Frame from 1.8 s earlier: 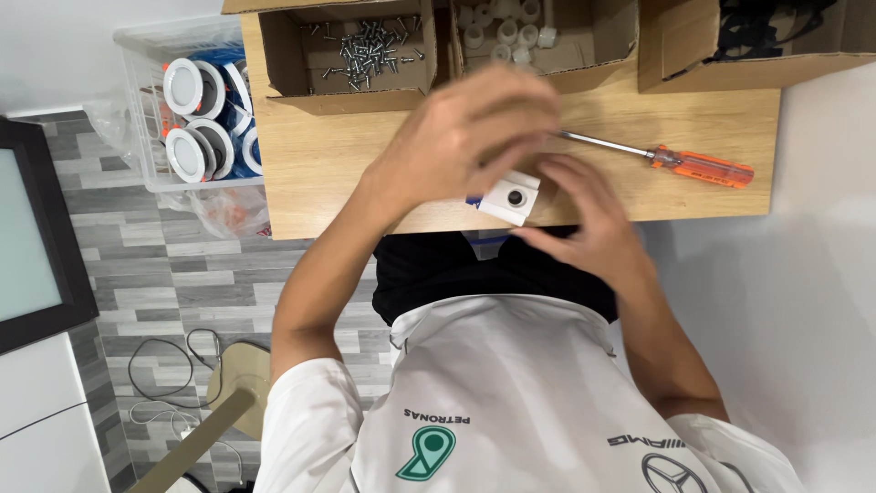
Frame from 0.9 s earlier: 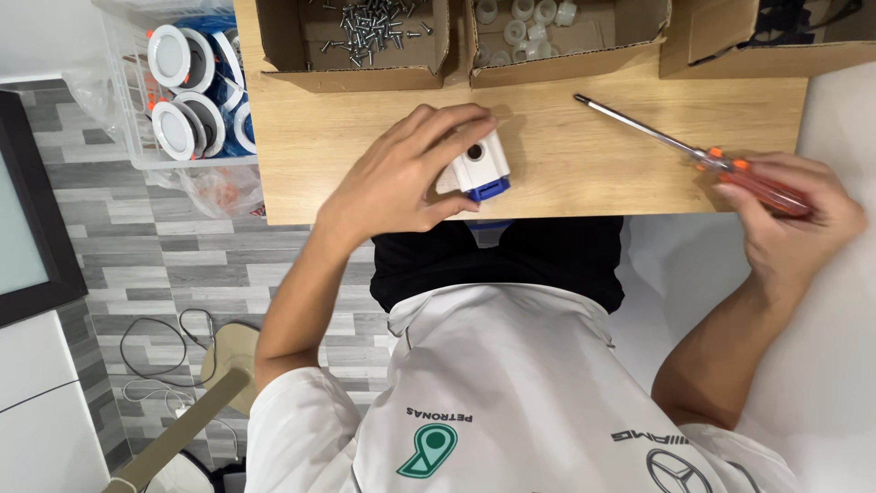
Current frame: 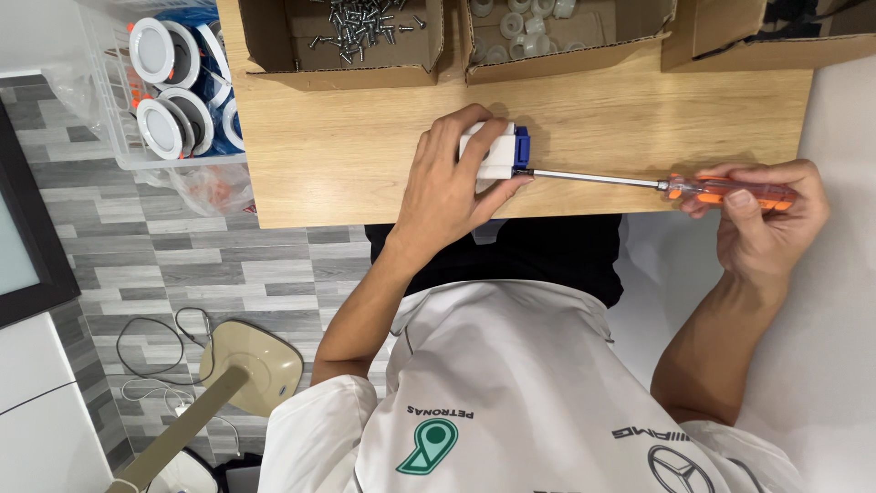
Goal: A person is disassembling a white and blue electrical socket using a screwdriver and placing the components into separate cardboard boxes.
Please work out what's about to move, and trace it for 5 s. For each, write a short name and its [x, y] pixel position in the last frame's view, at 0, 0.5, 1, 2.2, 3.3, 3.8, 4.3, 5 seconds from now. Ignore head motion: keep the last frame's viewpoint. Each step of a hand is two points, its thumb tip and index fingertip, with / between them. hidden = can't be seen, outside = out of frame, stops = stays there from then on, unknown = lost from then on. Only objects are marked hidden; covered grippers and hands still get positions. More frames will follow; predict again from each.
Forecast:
right hand: [734, 190]/[746, 183] [728, 175]/[720, 190] [699, 201]/[726, 176] [703, 211]/[731, 176] [709, 200]/[735, 185] [711, 197]/[726, 182] [714, 192]/[716, 178] [719, 191]/[726, 178]

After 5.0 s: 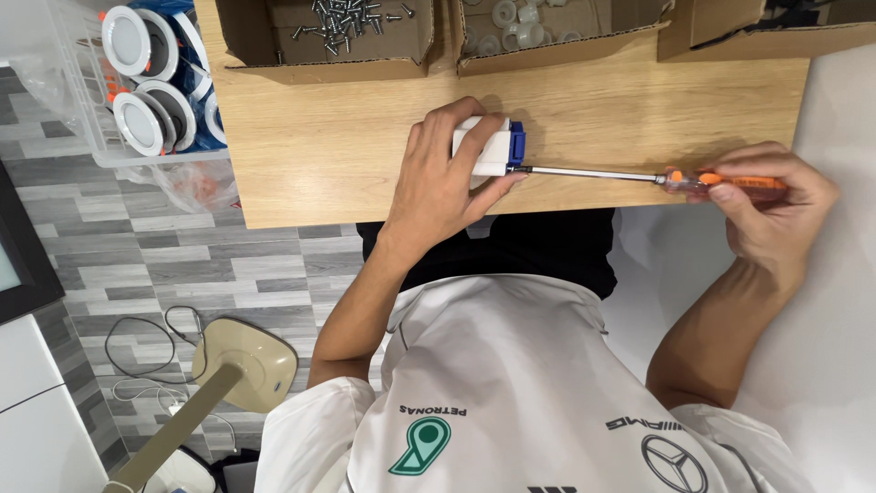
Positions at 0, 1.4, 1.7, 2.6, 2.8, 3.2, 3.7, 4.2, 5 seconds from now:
white and blue electrical socket: [489, 147] [487, 146] [490, 147] [507, 153] [507, 153] [507, 153] [498, 147] [503, 139] [497, 137]
orange-handled screwdriver: [665, 179] [663, 182] [659, 187] [675, 192] [682, 188] [691, 184] [689, 175] [670, 173] [660, 169]
small metal screw: [513, 168] [512, 167] [512, 167] [554, 186] [476, 145] hidden hidden hidden hidden
left hand: [525, 172]/[497, 119] [505, 175]/[498, 119] [508, 175]/[500, 119] [536, 191]/[545, 181] [499, 143]/[504, 151] [458, 70]/[404, 82] [532, 176]/[517, 114] [533, 173]/[521, 134] [532, 170]/[527, 129]
right hand: [715, 184]/[722, 170] [695, 205]/[728, 203] [704, 196]/[711, 181] [720, 210]/[742, 198] [726, 209]/[748, 196] [746, 207]/[763, 189] [757, 190]/[763, 176] [734, 185]/[747, 173] [724, 169]/[715, 169]

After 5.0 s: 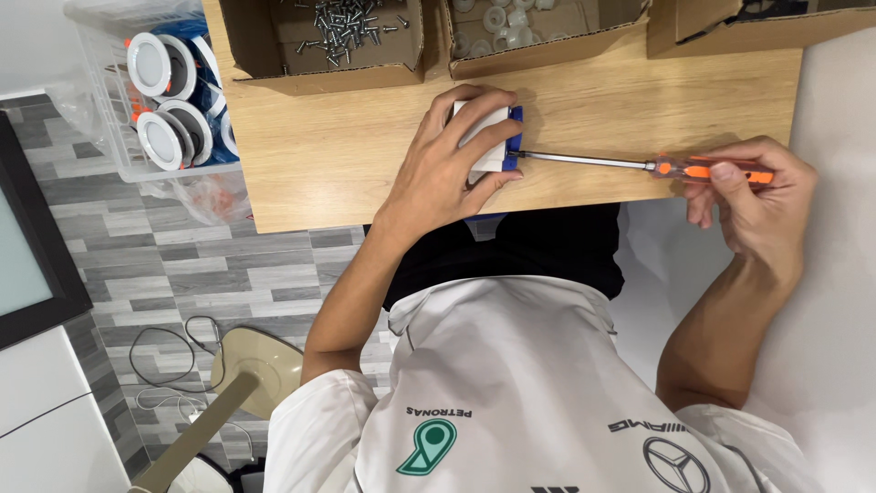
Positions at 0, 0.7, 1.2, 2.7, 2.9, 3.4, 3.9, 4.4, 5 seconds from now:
left hand: [523, 169]/[516, 130] [524, 169]/[517, 128] [524, 169]/[518, 128] [522, 171]/[516, 129] [522, 171]/[517, 129] [523, 171]/[517, 128] [506, 159]/[515, 129] stops
right hand: [716, 162]/[709, 163] [700, 160]/[706, 154] [712, 153]/[704, 154] [692, 181]/[723, 154] [722, 154]/[704, 160] [707, 169]/[708, 155] [695, 184]/[726, 165] [697, 184]/[720, 168] [701, 178]/[728, 159]

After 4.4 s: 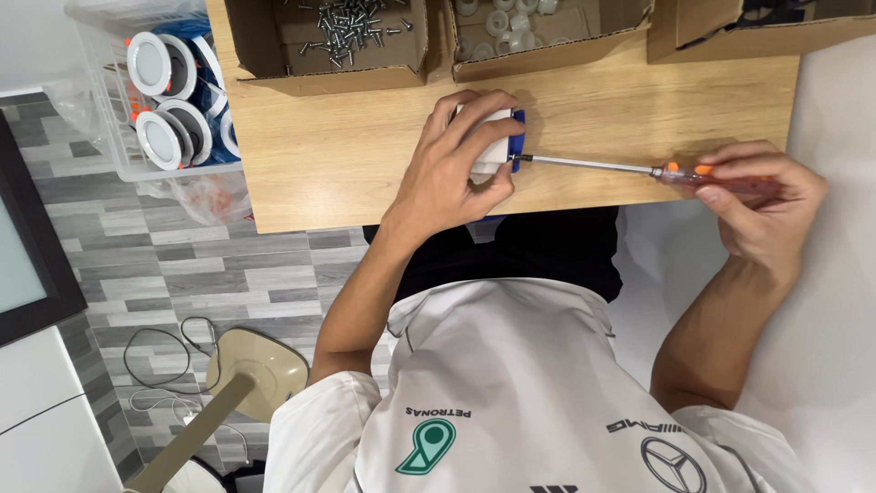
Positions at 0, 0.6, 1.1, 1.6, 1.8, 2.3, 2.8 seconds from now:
orange-handled screwdriver: [660, 171] [660, 171] [660, 174] [678, 175] [686, 179] [694, 174] [709, 155]
small metal screw: [513, 157] [513, 158] [513, 158] [519, 152] [530, 164] [575, 138] [627, 109]
left hand: [506, 158]/[518, 129] [505, 160]/[518, 132] [505, 160]/[516, 134] [522, 154]/[516, 145] [520, 164]/[527, 156] [359, 27]/[354, 33] [466, 158]/[452, 136]
right hand: [696, 187]/[719, 172] [700, 181]/[727, 162] [698, 187]/[726, 171] [740, 188]/[748, 171] [751, 193]/[758, 175] [761, 188]/[767, 172] [784, 168]/[788, 161]

